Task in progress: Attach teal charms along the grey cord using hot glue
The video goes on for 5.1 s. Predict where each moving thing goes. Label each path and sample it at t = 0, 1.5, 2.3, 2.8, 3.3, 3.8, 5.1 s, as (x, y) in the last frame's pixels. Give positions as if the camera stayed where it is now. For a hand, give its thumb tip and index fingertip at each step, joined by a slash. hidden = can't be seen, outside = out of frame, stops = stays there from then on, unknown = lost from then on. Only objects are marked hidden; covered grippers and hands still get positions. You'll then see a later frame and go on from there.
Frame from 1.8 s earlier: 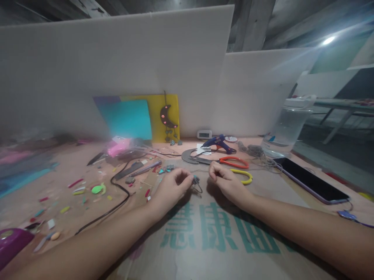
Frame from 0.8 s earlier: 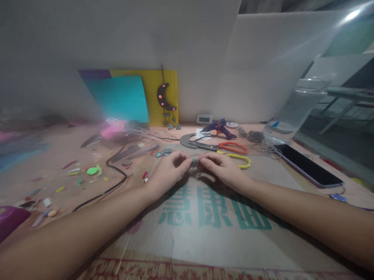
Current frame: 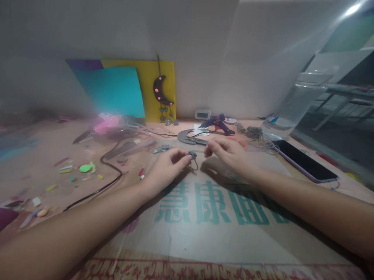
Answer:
teal charm on grey cord: (193, 156) (192, 154) (190, 155) (192, 154) (190, 152) (187, 148) (192, 153)
blue hot glue gun: (216, 122) (228, 112) (230, 120) (231, 125) (219, 123) (216, 124) (216, 124)
left hand: (192, 156)/(191, 161) (191, 155)/(189, 160) (188, 156)/(186, 159) (189, 155)/(187, 159) (188, 152)/(187, 156) (185, 150)/(184, 154) (191, 156)/(191, 156)
right hand: (208, 141)/(208, 155) (220, 120)/(225, 128) unknown

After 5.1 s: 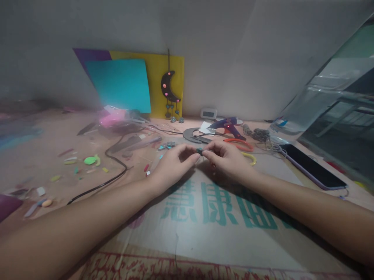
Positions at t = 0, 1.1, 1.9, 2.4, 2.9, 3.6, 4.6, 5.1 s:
left hand: (199, 155)/(198, 155) (200, 159)/(203, 163) (198, 158)/(205, 161) (201, 158)/(205, 164) (198, 158)/(200, 164) (199, 159)/(203, 165) (200, 158)/(203, 163) (197, 154)/(200, 160)

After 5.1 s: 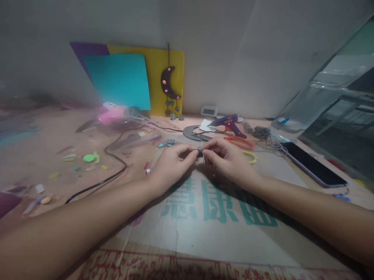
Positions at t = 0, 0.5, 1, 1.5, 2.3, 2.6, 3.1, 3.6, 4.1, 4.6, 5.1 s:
left hand: (198, 152)/(200, 158) (198, 152)/(202, 155) (199, 154)/(203, 157) (199, 153)/(200, 154) (199, 153)/(198, 157) (200, 152)/(198, 156) (198, 149)/(197, 158) (197, 151)/(195, 156) (199, 154)/(197, 156) (194, 150)/(194, 152) (196, 151)/(194, 153)
right hand: (203, 151)/(203, 151) (203, 149)/(200, 148) (201, 151)/(198, 148) (201, 148)/(204, 152) (200, 149)/(203, 153) (200, 150)/(203, 153) (200, 151)/(204, 155) (202, 149)/(201, 154) (200, 151)/(202, 154) (204, 160)/(200, 149) (235, 133)/(238, 128)

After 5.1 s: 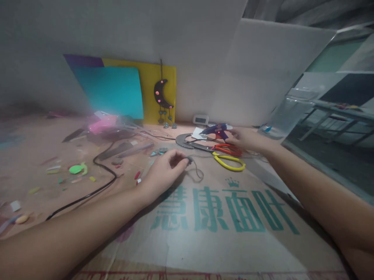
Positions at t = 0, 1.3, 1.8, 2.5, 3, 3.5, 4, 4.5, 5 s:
blue hot glue gun: (218, 130) (226, 158) (225, 163) (225, 162) (225, 161) (225, 161) (226, 163) (226, 157) (221, 121)
right hand: (224, 141)/(228, 136) (216, 164)/(218, 166) (214, 170)/(214, 170) (213, 167)/(213, 153) (213, 167)/(214, 157) (213, 167)/(214, 154) (212, 169)/(214, 160) (216, 160)/(222, 164) (217, 127)/(217, 126)

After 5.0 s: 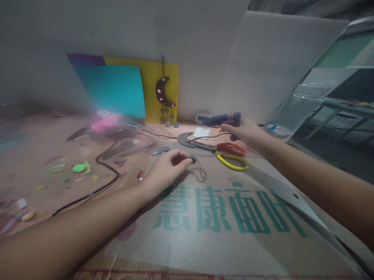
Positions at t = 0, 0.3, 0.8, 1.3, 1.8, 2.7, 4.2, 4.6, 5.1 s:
blue hot glue gun: (224, 120) (217, 126) stops
right hand: (220, 126)/(220, 125) (214, 129)/(217, 132) (220, 133)/(220, 131) (194, 158)/(195, 151) (193, 160)/(196, 159) (190, 164)/(195, 164) (193, 160)/(198, 161) stops

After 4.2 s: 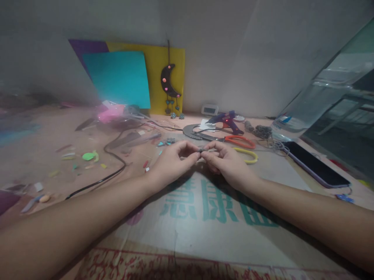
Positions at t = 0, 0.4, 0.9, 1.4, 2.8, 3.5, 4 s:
right hand: (200, 151)/(205, 153) (199, 153)/(204, 156) (200, 150)/(203, 155) (205, 146)/(203, 155) (207, 143)/(209, 149) (206, 150)/(199, 147) (212, 140)/(216, 144)

